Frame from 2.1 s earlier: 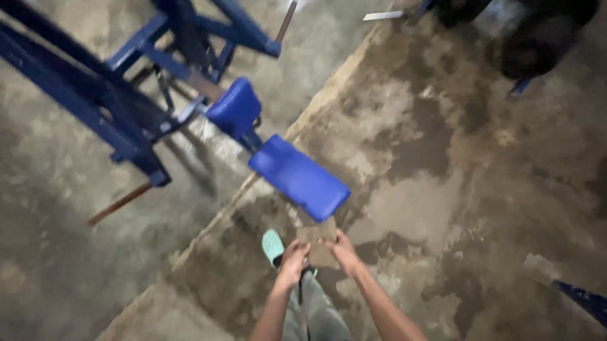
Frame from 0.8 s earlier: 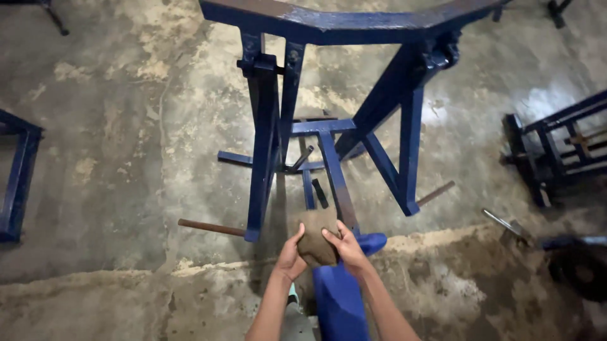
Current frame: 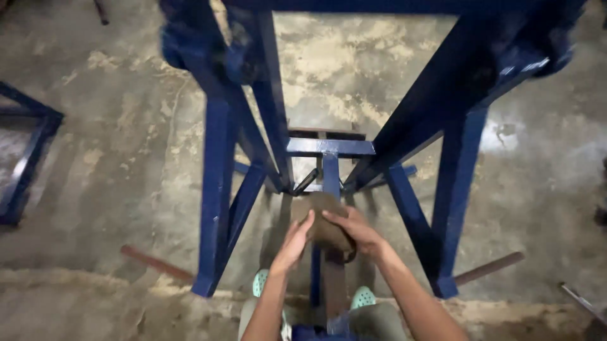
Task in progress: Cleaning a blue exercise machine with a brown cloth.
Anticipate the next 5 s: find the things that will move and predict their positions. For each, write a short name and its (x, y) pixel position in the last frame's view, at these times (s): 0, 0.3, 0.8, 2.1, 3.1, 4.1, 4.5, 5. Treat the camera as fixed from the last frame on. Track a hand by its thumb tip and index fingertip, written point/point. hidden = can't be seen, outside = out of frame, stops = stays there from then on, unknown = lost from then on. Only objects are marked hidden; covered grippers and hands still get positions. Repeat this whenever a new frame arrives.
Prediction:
brown cloth: (325, 222) (329, 161) (311, 139) (318, 127) (317, 121) (283, 110) (300, 119) (318, 124)
left hand: (310, 214)/(321, 214) (315, 151)/(313, 145) (300, 128)/(296, 122) (301, 136)/(298, 114) (293, 130)/(289, 107) (276, 130)/(268, 103) (292, 134)/(291, 109) (298, 136)/(316, 115)
right hand: (325, 214)/(319, 211) (331, 154)/(326, 149) (314, 132)/(314, 129) (310, 135)/(310, 115) (321, 137)/(321, 113) (281, 122)/(267, 106) (305, 132)/(294, 113) (324, 142)/(319, 121)

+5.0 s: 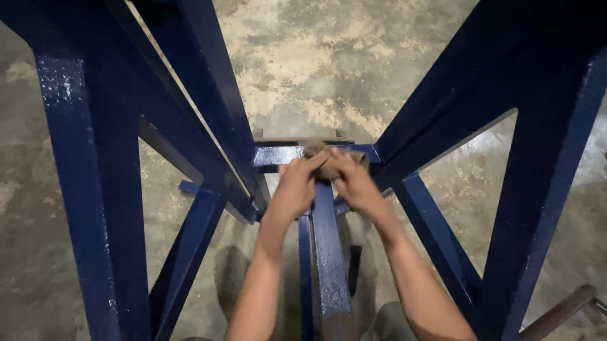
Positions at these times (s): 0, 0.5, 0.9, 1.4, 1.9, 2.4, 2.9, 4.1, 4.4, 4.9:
brown cloth: (330, 161) (326, 268) (327, 199) (347, 272) (343, 195) (342, 172) (293, 144) (341, 169) (306, 158) (314, 170)
left hand: (310, 179)/(327, 152) (336, 273)/(333, 261) (327, 191)/(324, 183) (343, 278)/(340, 262) (341, 192)/(341, 182) (329, 185)/(327, 167) (307, 173)/(302, 143) (354, 191)/(328, 174) (339, 203)/(312, 180) (334, 200)/(303, 181)
right hand: (340, 178)/(330, 156) (338, 296)/(329, 269) (328, 203)/(324, 186) (340, 299)/(338, 262) (341, 203)/(339, 184) (353, 177)/(351, 160) (303, 148)/(297, 133) (340, 161)/(335, 153) (304, 155)/(298, 145) (314, 184)/(300, 173)

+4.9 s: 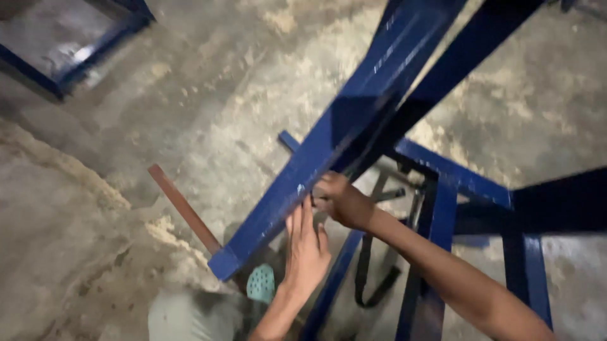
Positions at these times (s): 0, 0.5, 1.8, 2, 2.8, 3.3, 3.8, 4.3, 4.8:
brown cloth: (322, 189) (337, 172) (325, 214) (331, 231) (312, 185) (300, 191) (303, 191) (318, 174) (345, 172)
left hand: (321, 228)/(306, 194) (330, 237)/(318, 197) (307, 216)/(311, 190) (314, 211)/(318, 183) (277, 209)/(285, 184) (277, 218)/(275, 195) (273, 220)/(276, 199) (285, 208)/(283, 187) (312, 186)/(314, 171)
right hand: (314, 202)/(308, 185) (341, 184)/(343, 181) (321, 231)/(308, 217) (332, 238)/(329, 231) (317, 204)/(300, 193) (291, 209)/(286, 198) (300, 217)/(282, 207) (325, 188)/(312, 180) (331, 202)/(318, 186)

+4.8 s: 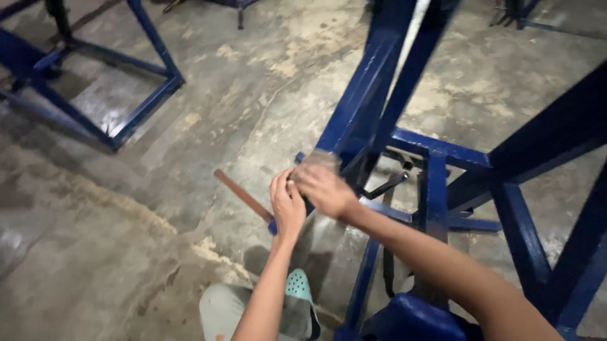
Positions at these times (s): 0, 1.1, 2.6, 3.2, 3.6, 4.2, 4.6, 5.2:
brown cloth: (317, 166) (332, 93) (326, 120) (377, 65) (403, 25) (399, 13) (391, 43) (390, 50)
left hand: (291, 183)/(291, 170) (324, 168)/(314, 139) (320, 162)/(319, 135) (367, 122)/(362, 87) (374, 117)/(366, 85) (373, 114)/(366, 82) (370, 116)/(375, 86) (371, 116)/(372, 86)
right hand: (309, 195)/(295, 180) (336, 104)/(327, 90) (330, 144)/(326, 121) (381, 86)/(380, 59) (386, 56)/(382, 32) (407, 35)/(401, 4) (397, 62)/(390, 33) (395, 69)/(391, 40)

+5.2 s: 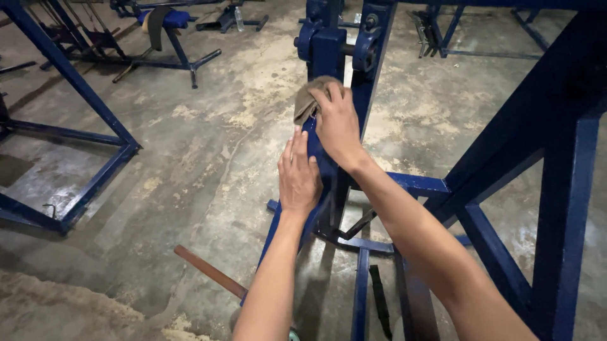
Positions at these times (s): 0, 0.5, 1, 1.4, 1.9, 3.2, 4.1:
brown cloth: (313, 97) (316, 145) (314, 104) (339, 152) (321, 132) (311, 209) (317, 209)
left hand: (313, 158)/(305, 131) (317, 166)/(312, 138) (310, 144)/(305, 113) (328, 148)/(327, 126) (305, 141)/(308, 126) (279, 279)/(288, 257) (306, 252)/(310, 236)
right hand: (323, 112)/(310, 89) (322, 159)/(318, 139) (319, 125)/(326, 103) (336, 162)/(344, 149) (330, 154)/(332, 134) (315, 224)/(301, 219) (318, 202)/(318, 196)

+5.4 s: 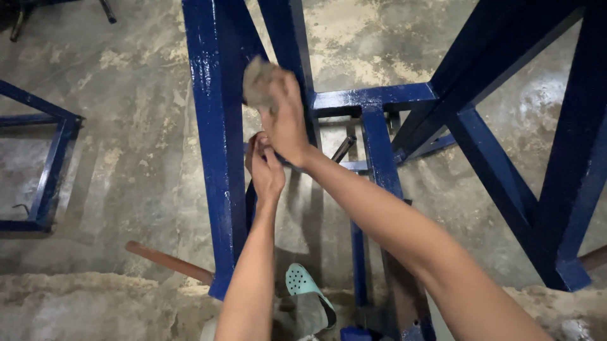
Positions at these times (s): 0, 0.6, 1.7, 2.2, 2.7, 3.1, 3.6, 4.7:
brown cloth: (260, 83) (270, 113) (287, 154) (314, 213) (330, 168) (345, 166) (299, 205) (289, 233)
blue lever arm with handle and rusty peg: (220, 128) (220, 128) (220, 128) (220, 128) (220, 128) (218, 155) (189, 184) (162, 134)
left hand: (266, 143)/(270, 135) (267, 141)/(266, 131) (270, 156)/(266, 153) (306, 213)/(306, 204) (315, 170)/(319, 161) (352, 180)/(346, 173) (306, 234)/(306, 227) (283, 239)/(284, 253)
right hand: (271, 103)/(268, 75) (276, 126)/(262, 110) (280, 156)/(274, 149) (327, 159)/(312, 145) (321, 163)/(322, 143) (326, 161)/(327, 155) (300, 206)/(289, 195) (297, 228)/(292, 220)

